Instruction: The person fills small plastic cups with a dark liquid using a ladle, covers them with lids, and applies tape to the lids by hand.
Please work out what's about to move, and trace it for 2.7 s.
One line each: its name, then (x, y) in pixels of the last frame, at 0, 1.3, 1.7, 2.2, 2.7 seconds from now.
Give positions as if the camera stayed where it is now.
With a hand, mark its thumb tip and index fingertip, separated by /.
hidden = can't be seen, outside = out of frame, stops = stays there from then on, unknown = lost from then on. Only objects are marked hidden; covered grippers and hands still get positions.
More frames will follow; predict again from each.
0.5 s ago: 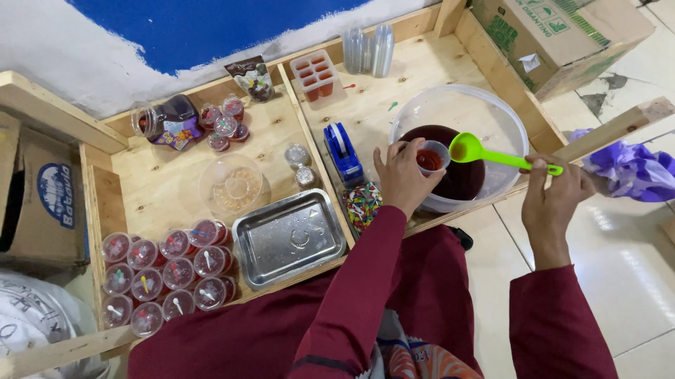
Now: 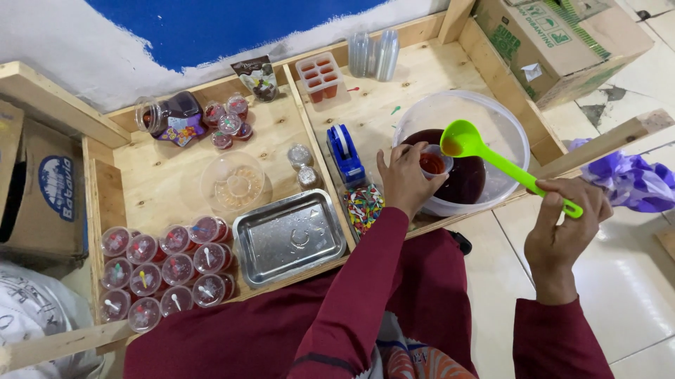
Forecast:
green plastic ladle: (500, 162) (489, 167) (517, 157) (474, 169) (484, 160)
right hand: (557, 188)/(538, 187) (521, 170)/(510, 171) (580, 177)/(558, 173) (498, 222)/(495, 216) (507, 175)/(501, 176)

